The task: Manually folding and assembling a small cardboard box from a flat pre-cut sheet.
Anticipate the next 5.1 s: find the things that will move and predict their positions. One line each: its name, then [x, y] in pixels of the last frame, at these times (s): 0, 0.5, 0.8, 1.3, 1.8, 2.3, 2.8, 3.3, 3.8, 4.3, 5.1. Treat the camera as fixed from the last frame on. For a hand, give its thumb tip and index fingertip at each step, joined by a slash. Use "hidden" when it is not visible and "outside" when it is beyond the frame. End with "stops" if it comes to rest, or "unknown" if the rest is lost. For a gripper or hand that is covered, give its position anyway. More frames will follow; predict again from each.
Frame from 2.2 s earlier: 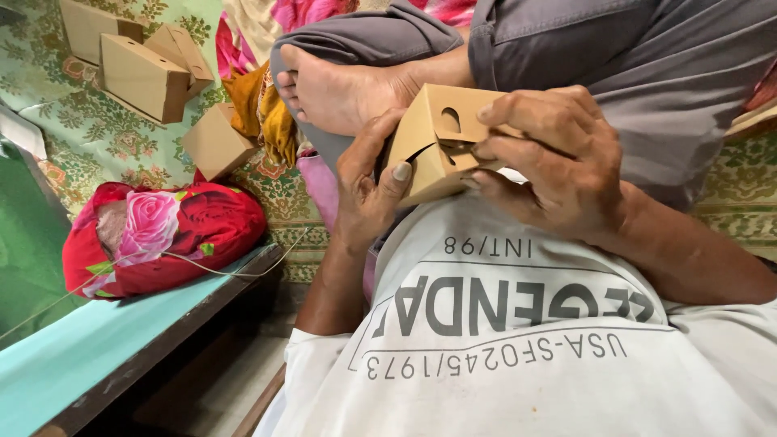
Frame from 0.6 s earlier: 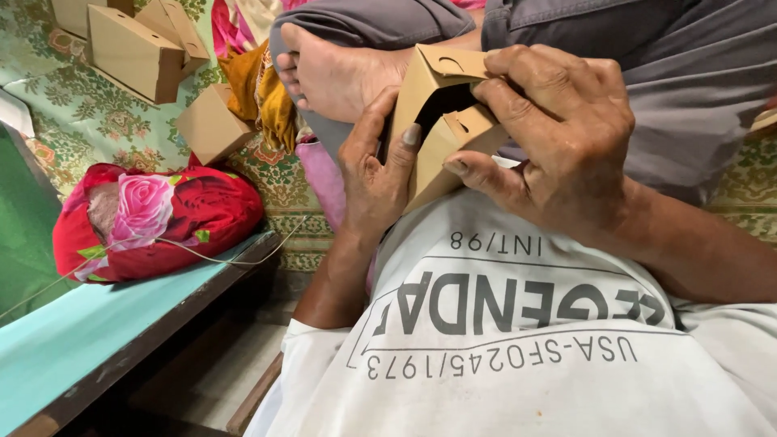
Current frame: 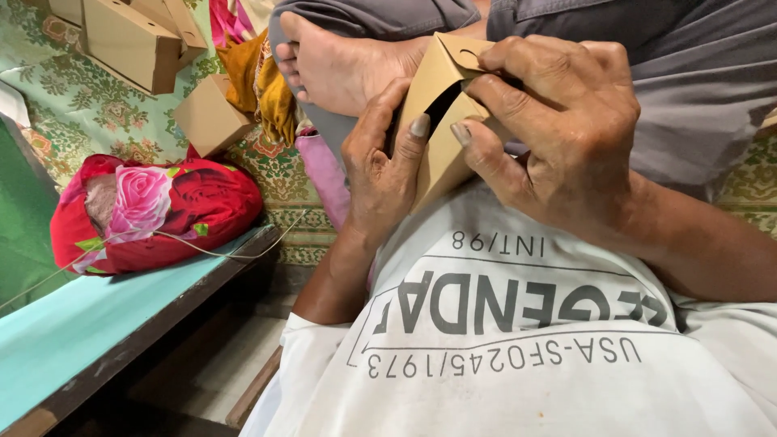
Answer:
small brown cardboard box: [454, 112] [453, 109] [455, 106] [453, 103] [450, 102] [456, 96] [459, 87] [464, 75] [465, 70] [465, 72] [469, 75]
left hand: [419, 117]/[413, 82] [420, 111]/[412, 78] [422, 108]/[411, 76] [422, 101]/[406, 74] [423, 100]/[404, 72] [439, 103]/[417, 66] [473, 188]/[405, 84] [470, 164]/[425, 86] [472, 166]/[425, 80] [471, 163]/[430, 86] [456, 156]/[433, 96]
right hand: [467, 110]/[470, 89] [462, 96]/[470, 80] [466, 86]/[474, 78] [466, 71]/[477, 59] [447, 85]/[455, 38] [465, 58]/[509, 66] [498, 34]/[522, 48] [493, 132]/[500, 59] [480, 143]/[477, 101] [488, 134]/[481, 116] [512, 122]/[492, 105]

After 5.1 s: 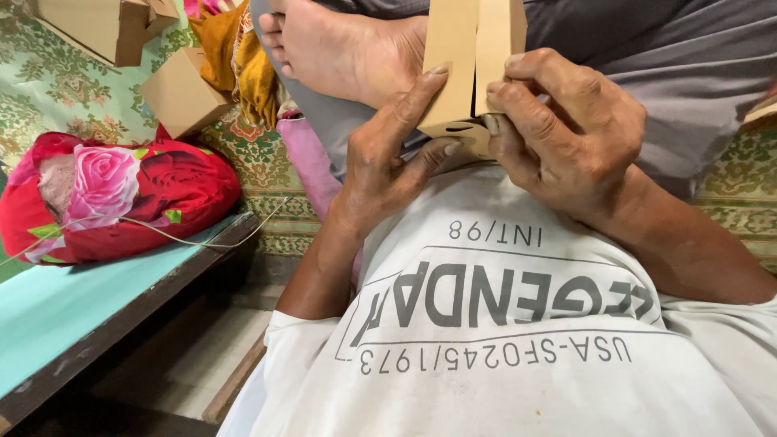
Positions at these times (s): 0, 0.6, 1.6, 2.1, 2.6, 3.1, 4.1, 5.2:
small brown cardboard box: [474, 53] [465, 56] [459, 45] [451, 54] [446, 59] [440, 61] [443, 63] [413, 65]
left hand: [455, 140]/[434, 75] [464, 138]/[405, 68] [418, 122]/[411, 84] [421, 126]/[412, 97] [414, 129]/[418, 94] [400, 125]/[429, 101] [448, 141]/[430, 138] [406, 148]/[409, 148]
right hand: [516, 105]/[498, 86] [500, 106]/[483, 86] [488, 105]/[472, 93] [492, 105]/[474, 96] [475, 128]/[456, 119] [468, 112]/[445, 135] [470, 128]/[477, 116] [425, 122]/[424, 134]

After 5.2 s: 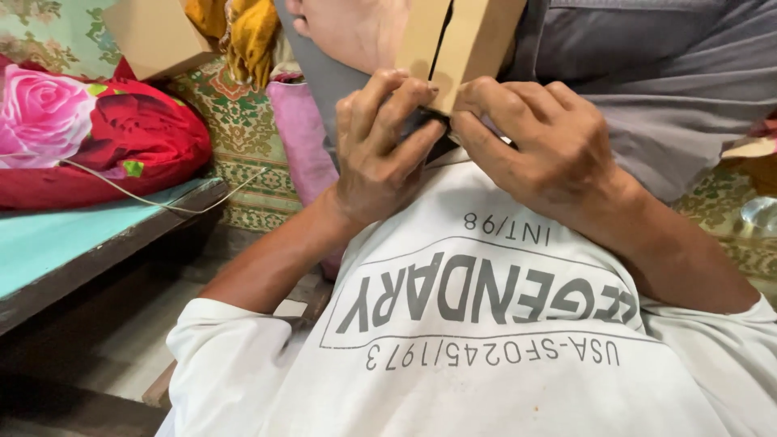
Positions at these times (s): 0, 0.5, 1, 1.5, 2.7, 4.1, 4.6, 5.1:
small brown cardboard box: [464, 36] [451, 36] [458, 32] [455, 34] [469, 39] [442, 44] [440, 35] [445, 25]
left hand: [435, 126]/[437, 126] [373, 81]/[362, 42] [410, 84]/[398, 52] [425, 90]/[402, 50] [478, 111]/[416, 38] [428, 59]/[385, 8] [418, 69]/[370, 8] [421, 74]/[379, 9]
right hand: [466, 100]/[461, 113] [442, 104]/[466, 79] [448, 87]/[478, 27] [456, 72]/[492, 4] [494, 52]/[498, 15] [452, 125]/[470, 62] [450, 125]/[472, 77] [443, 106]/[470, 77]

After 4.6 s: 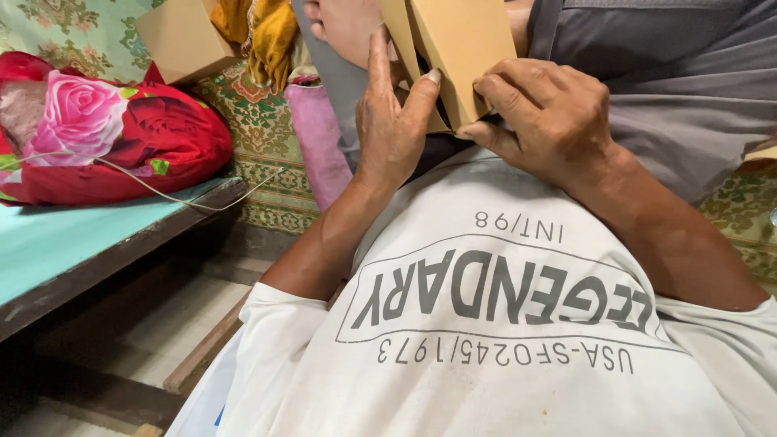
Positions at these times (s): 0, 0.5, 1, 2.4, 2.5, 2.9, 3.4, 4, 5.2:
small brown cardboard box: [452, 46] [457, 36] [462, 31] [478, 8] [478, 7] outside [490, 2] outside [493, 9]
left hand: [431, 78]/[386, 21] [434, 83]/[394, 21] [438, 79]/[401, 22] [432, 71]/[427, 32] [431, 73]/[427, 31] [429, 87]/[426, 33] [430, 89]/[435, 31] [430, 92]/[435, 34] [436, 94]/[446, 44]
right hand: [460, 132]/[483, 86] [454, 114]/[480, 86] [470, 94]/[488, 82] [450, 82]/[462, 60] [450, 80]/[463, 59] [468, 65]/[453, 56] [451, 70]/[449, 62] [449, 75]/[447, 74] [444, 76]/[440, 80]

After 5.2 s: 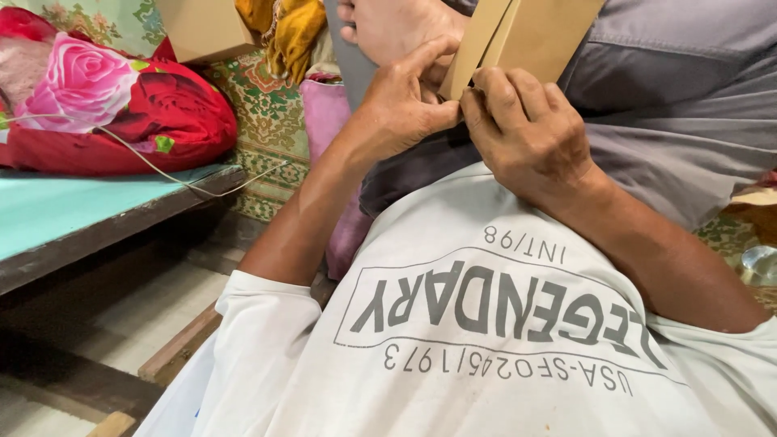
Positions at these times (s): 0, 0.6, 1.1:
small brown cardboard box: [529, 32] [529, 30] [534, 47]
left hand: [462, 105]/[477, 59] [471, 124]/[474, 55] [469, 87]/[470, 59]
right hand: [477, 88]/[471, 91] [491, 92]/[478, 90] [593, 45]/[602, 12]

